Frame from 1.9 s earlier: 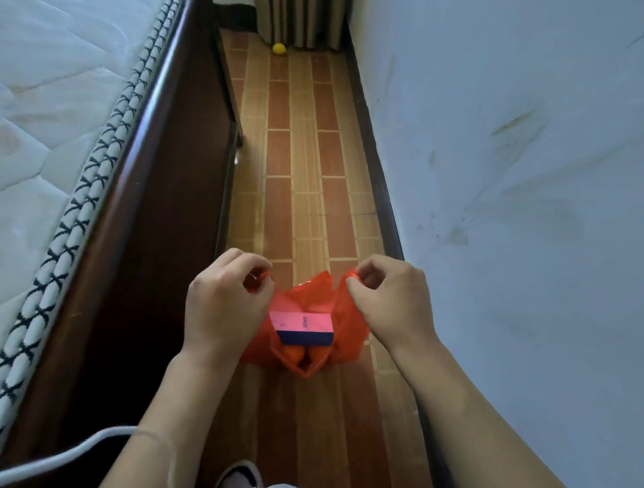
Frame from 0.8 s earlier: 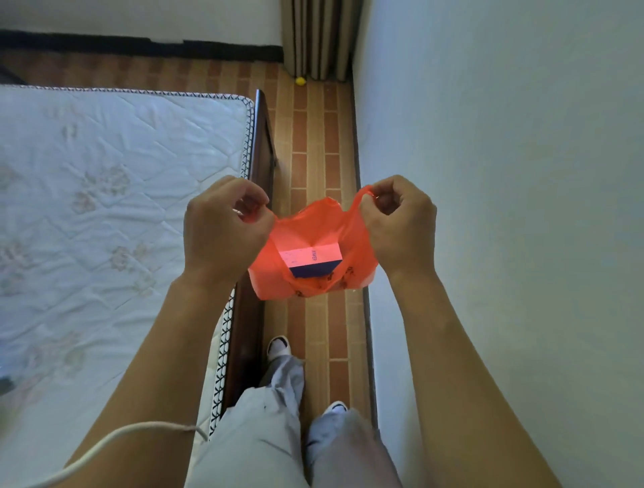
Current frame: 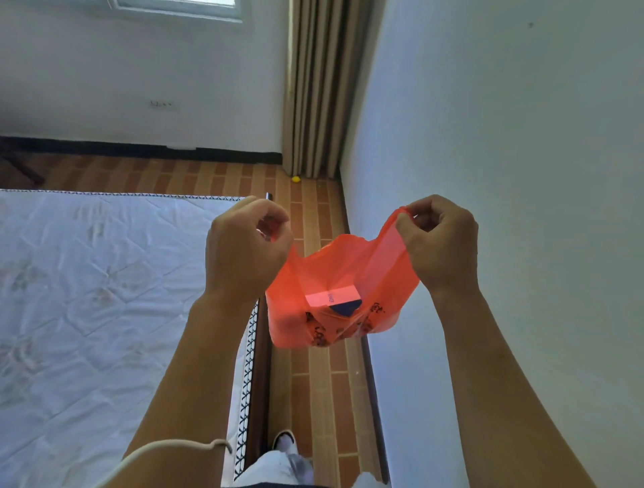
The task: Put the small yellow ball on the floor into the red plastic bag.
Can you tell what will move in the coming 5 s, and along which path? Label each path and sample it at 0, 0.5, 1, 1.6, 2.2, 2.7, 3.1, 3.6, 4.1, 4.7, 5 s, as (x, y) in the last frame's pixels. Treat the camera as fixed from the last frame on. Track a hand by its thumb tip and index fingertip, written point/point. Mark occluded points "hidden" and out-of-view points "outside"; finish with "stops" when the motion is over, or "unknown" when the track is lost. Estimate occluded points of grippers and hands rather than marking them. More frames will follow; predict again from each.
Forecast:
red plastic bag with box and oranges: (335, 294) (311, 235) (315, 175) (316, 106) (305, 71) (312, 59) (321, 58) (305, 67) (292, 98) (296, 143) (297, 159)
left hand: (282, 226)/(287, 220) (260, 183)/(262, 181) (276, 144)/(280, 138) (289, 85)/(292, 82) (287, 50)/(289, 44) (292, 45)/(293, 39) (301, 51)/(304, 44) (289, 71)/(290, 64) (281, 97)/(282, 97) (283, 141)/(283, 141) (285, 157)/(286, 156)
right hand: (405, 214)/(404, 215) (363, 163)/(362, 167) (348, 129)/(347, 132) (342, 75)/(343, 77) (336, 45)/(337, 47) (335, 37)/(335, 38) (335, 41)/(335, 43) (322, 60)/(322, 61) (306, 98)/(304, 98) (309, 141)/(308, 140) (310, 154)/(308, 153)

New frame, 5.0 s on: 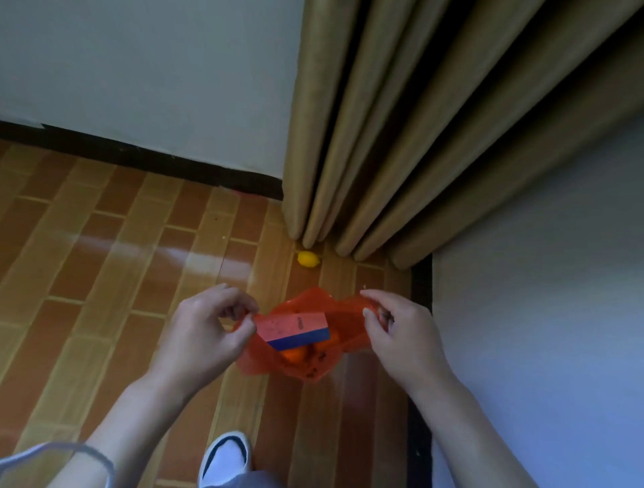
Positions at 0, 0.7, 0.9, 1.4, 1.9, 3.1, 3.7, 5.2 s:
red plastic bag with box and oranges: (305, 334) (306, 335) (291, 331) (279, 325) (283, 327) (301, 330) (298, 331) (303, 336)
left hand: (248, 321)/(256, 316) (288, 323)/(289, 314) (285, 336)/(280, 319) (293, 361)/(302, 338) (274, 357)/(269, 325) (297, 349)/(295, 315) (300, 356)/(297, 322) (302, 351)/(298, 317)
right hand: (366, 308)/(361, 288) (326, 303)/(324, 289) (309, 317)/(312, 287) (299, 335)/(290, 305) (301, 339)/(285, 315) (333, 376)/(319, 350) (329, 378)/(306, 339) (327, 339)/(321, 324)

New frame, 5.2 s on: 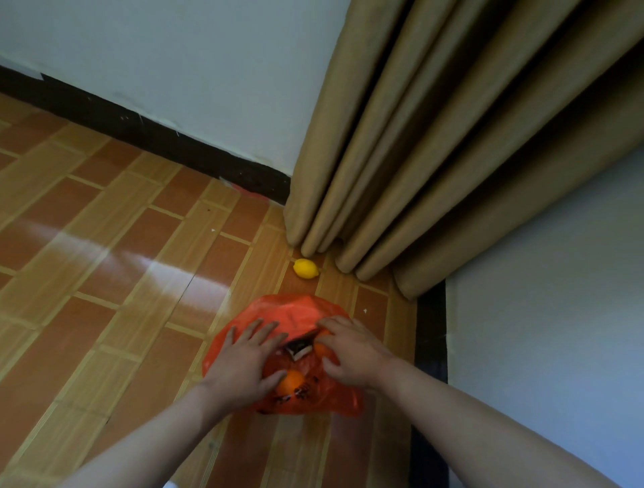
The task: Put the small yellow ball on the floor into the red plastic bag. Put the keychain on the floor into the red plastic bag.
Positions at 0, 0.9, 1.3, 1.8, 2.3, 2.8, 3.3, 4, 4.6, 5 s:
red plastic bag with box and oranges: (292, 350) (296, 353) (297, 354) (290, 355) (290, 355) (290, 353) (321, 328) (315, 322) (319, 146) hidden
small yellow lemon-shaped ball: (306, 269) (303, 279) (318, 293) (318, 362) (310, 367) (310, 367) hidden hidden (330, 190) hidden
left hand: (288, 368)/(288, 327) (272, 351)/(266, 316) (275, 355)/(271, 320) (278, 355)/(278, 323) (287, 382)/(276, 348) (250, 354)/(254, 345) (316, 236)/(309, 241) (303, 270)/(296, 271) (231, 64)/(176, 59) unknown
right hand: (322, 357)/(315, 339) (308, 283)/(297, 266) (330, 308)/(312, 281) (325, 375)/(308, 345) (332, 377)/(337, 319) (352, 326)/(343, 320) (382, 252)/(374, 253) (348, 256)/(352, 261) (416, 113)/(410, 130) unknown

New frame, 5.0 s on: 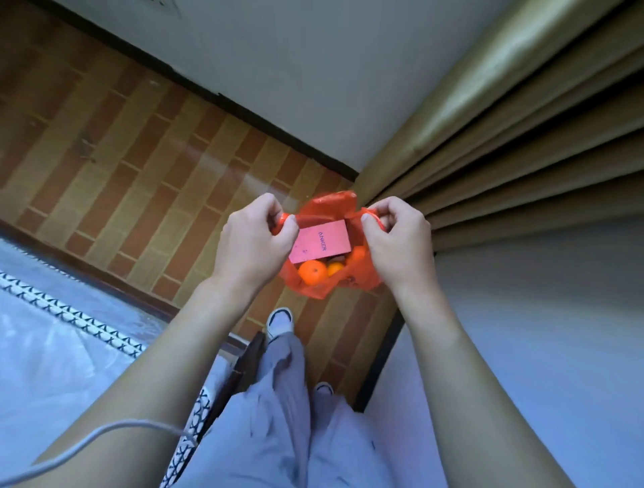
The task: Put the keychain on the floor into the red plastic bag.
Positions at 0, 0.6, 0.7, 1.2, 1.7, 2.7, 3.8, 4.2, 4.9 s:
red plastic bag with box and oranges: (327, 247) (189, 113) (160, 58) outside outside outside outside outside (54, 186)
small yellow lemon-shaped ball: (335, 269) (227, 160) hidden hidden hidden outside outside (17, 168) (61, 180)
left hand: (290, 218)/(275, 229) outside outside outside outside outside outside outside (50, 187)/(25, 187)
right hand: (370, 215)/(369, 222) outside outside outside outside outside outside outside (44, 181)/(36, 182)

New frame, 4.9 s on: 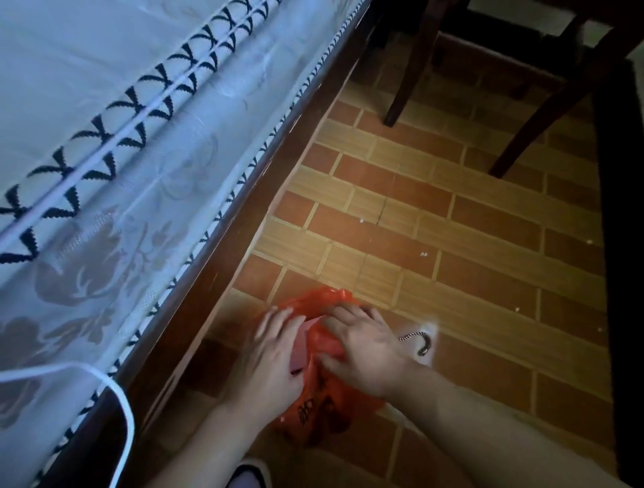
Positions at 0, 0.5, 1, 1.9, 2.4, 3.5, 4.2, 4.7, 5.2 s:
red plastic bag with box and oranges: (314, 367) (319, 380) (333, 379) (342, 376) (342, 380) (325, 391) (330, 387) (326, 380) (335, 375)
dark coiled ring keychain: (417, 342) (417, 342) (406, 344) (393, 347) (398, 344) (311, 342) hidden hidden hidden
left hand: (311, 357)/(305, 309) (317, 403)/(297, 344) (314, 385)/(304, 354) (332, 356)/(332, 331) (329, 359)/(327, 339) (276, 360)/(283, 352) (296, 381)/(303, 351) (299, 368)/(304, 366) (306, 332)/(311, 324)
right hand: (320, 354)/(318, 322) (368, 392)/(374, 382) (385, 337)/(391, 335) (381, 356)/(395, 334) (398, 353)/(404, 335) (329, 348)/(326, 344) (341, 345)/(337, 312) (334, 374)/(326, 347) (356, 319)/(351, 318)

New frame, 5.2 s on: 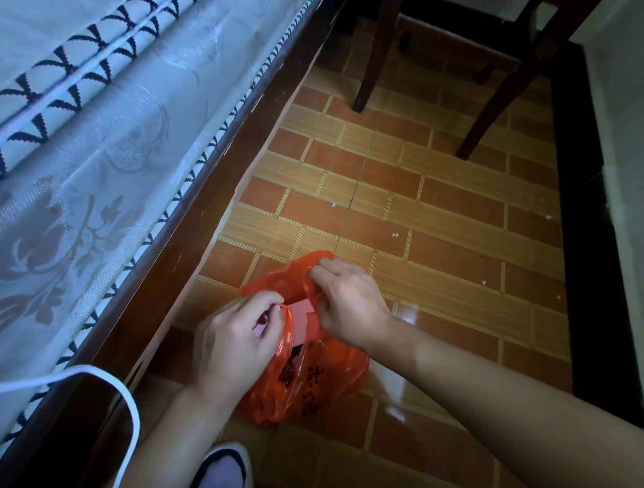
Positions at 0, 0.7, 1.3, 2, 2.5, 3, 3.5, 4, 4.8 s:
red plastic bag with box and oranges: (304, 347) (338, 312) hidden hidden hidden hidden hidden hidden outside
small yellow lemon-shaped ball: hidden (332, 335) hidden hidden hidden hidden hidden hidden outside
left hand: (274, 307)/(278, 300) (287, 296)/(302, 272) unknown
right hand: (324, 293)/(319, 293) (382, 293)/(388, 287) unknown

